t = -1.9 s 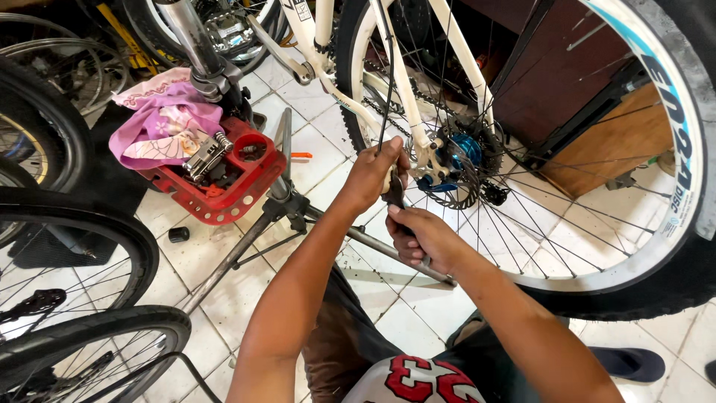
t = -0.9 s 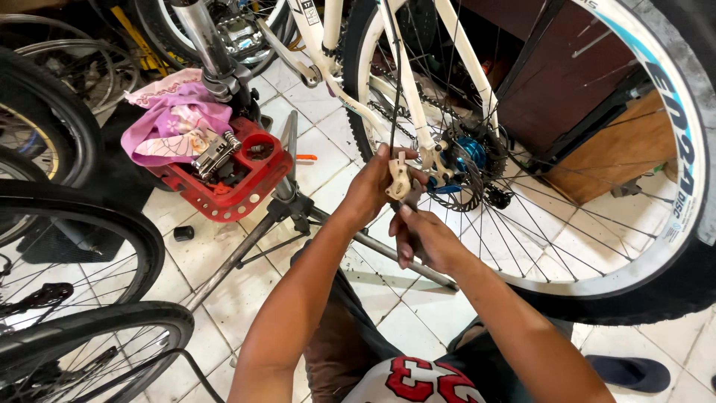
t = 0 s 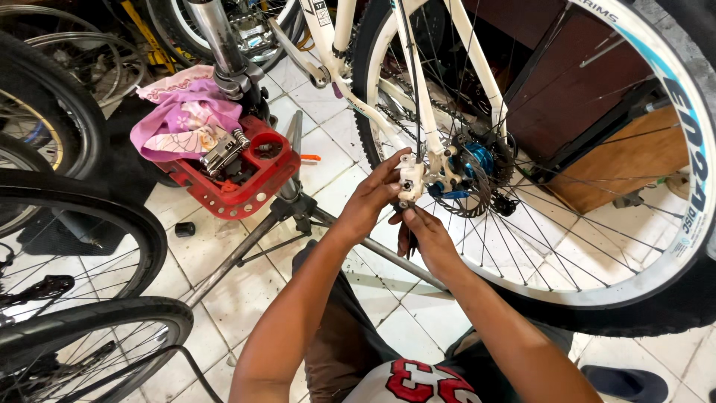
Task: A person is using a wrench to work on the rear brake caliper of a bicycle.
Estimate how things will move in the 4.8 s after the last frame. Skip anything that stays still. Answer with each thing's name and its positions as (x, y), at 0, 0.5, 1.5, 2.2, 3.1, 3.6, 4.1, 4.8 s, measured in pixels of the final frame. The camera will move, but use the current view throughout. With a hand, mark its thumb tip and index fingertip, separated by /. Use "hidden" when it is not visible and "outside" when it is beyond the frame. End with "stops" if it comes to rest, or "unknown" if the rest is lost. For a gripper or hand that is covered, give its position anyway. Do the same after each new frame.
flat steel wrench: (412, 233) (412, 234) (420, 232) (421, 231) (407, 222) (429, 253) (436, 207) (429, 211)
cream brake caliper: (409, 180) (412, 180) (424, 180) (426, 181) (402, 174) (394, 181) (395, 184) (405, 182)
left hand: (399, 187)/(408, 151) (401, 191)/(408, 150) (425, 207)/(410, 150) (435, 205)/(418, 145) (406, 176)/(409, 162) (388, 169)/(412, 163) (389, 166)/(418, 163) (402, 169)/(422, 165)
right hand: (408, 210)/(391, 221) (410, 210)/(391, 222) (426, 212)/(398, 233) (431, 213)/(405, 239) (401, 221)/(391, 234) (423, 257)/(411, 261) (417, 208)/(422, 204) (417, 200)/(421, 201)

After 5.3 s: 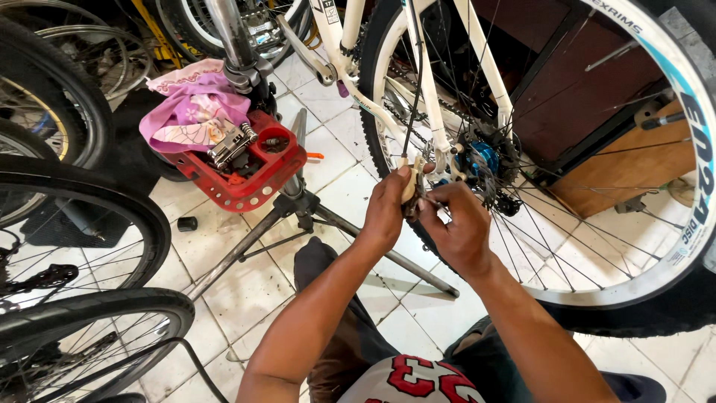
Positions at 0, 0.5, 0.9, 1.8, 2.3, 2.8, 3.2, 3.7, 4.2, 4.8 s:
flat steel wrench: (440, 205) (447, 218) (474, 204) (303, 126) (323, 268) (455, 210) (442, 202) (444, 202) (481, 208) (486, 209)
cream brake caliper: (411, 182) (403, 179) (395, 188) (431, 170) (403, 180) (413, 184) (413, 181) (415, 181) (407, 183) (400, 183)
small dark brake pad: hidden (416, 204) (429, 200) (280, 143) stops
left hand: (407, 165)/(430, 163) (400, 167)/(423, 162) (389, 168)/(420, 168) (410, 171)/(418, 158) (397, 167)/(426, 172) (407, 168)/(435, 170) (411, 167)/(433, 166) (411, 168)/(432, 168) (400, 162)/(431, 166) (391, 161)/(431, 167)
right hand: (425, 196)/(428, 198) (425, 204)/(430, 203) (445, 201)/(448, 203) (295, 140)/(298, 140) (327, 256)/(316, 243) (433, 203)/(438, 201) (426, 196)/(439, 199) (423, 194)/(432, 197) (445, 197)/(451, 197) (451, 200)/(455, 198)

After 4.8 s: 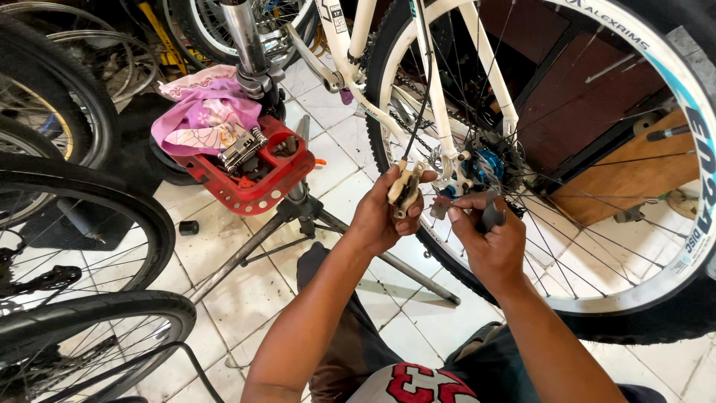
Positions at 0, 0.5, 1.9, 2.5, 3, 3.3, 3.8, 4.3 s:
flat steel wrench: (490, 215) (460, 180) (456, 199) (452, 199) (446, 203) (441, 210) (430, 221) (448, 211)
small dark brake pad: (440, 207) (413, 178) hidden hidden hidden hidden hidden hidden
left hand: (395, 166)/(435, 173) (399, 168)/(425, 184) (423, 197)/(397, 177) (385, 182)/(394, 182) (384, 180)/(401, 185) (386, 179)/(407, 185) (386, 179)/(401, 186) (407, 201)/(391, 188)
right hand: (455, 205)/(459, 203) (424, 174)/(430, 169) (436, 198)/(427, 183) (436, 192)/(424, 179) (426, 190)/(419, 183) (425, 192)/(419, 190) (421, 206)/(418, 193) (424, 204)/(414, 202)

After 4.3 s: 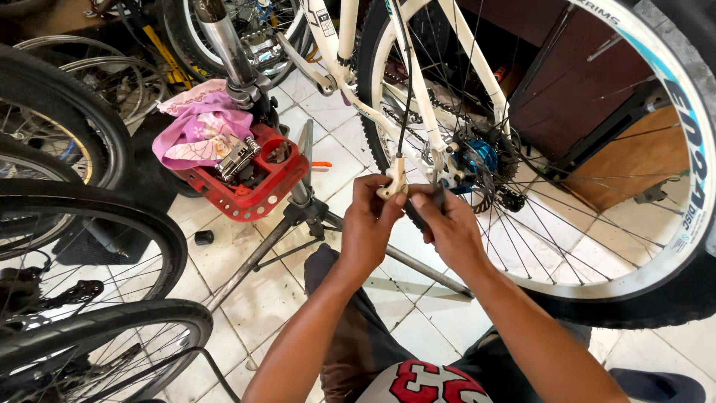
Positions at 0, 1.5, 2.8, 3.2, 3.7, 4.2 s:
flat steel wrench: (440, 203) (421, 191) stops
left hand: (399, 196)/(383, 183) (386, 178)/(381, 175) stops
right hand: (415, 198)/(406, 196) (397, 185)/(401, 182) (396, 185)/(400, 181) (395, 183)/(400, 180) (398, 188)/(403, 186) (399, 187)/(403, 186)

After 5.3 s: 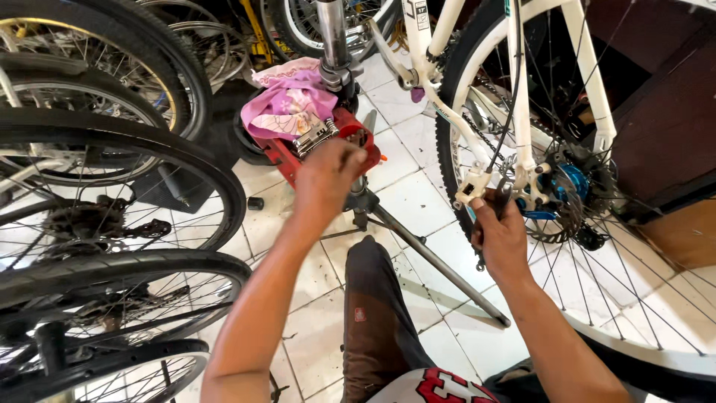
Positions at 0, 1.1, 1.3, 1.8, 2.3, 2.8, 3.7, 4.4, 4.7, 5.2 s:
flat steel wrench: (496, 213) (493, 215) (497, 220) (508, 222) (523, 226) (510, 242) (529, 230) (569, 229) (545, 213) (544, 238)
cream brake caliper: (472, 187) (470, 189) (474, 192) (472, 185) (478, 179) (490, 183) (480, 178) (481, 183) (481, 190) (466, 192)
left hand: (366, 157)/(360, 155) (467, 209)/(460, 188) (470, 206)/(463, 189) (453, 188)/(460, 187) (454, 176)/(466, 181) (472, 187)/(478, 188) (453, 176)/(467, 177) (460, 189)/(469, 186) (465, 199)/(470, 192) (458, 201)/(458, 191)
right hand: (478, 202)/(478, 198) (475, 203)/(477, 199) (481, 205)/(478, 200) (491, 213)/(493, 199) (500, 208)/(504, 198) (496, 223)/(491, 210) (512, 213)/(511, 198) (574, 220)/(569, 219) (553, 204)/(548, 203) (559, 228)/(544, 228)

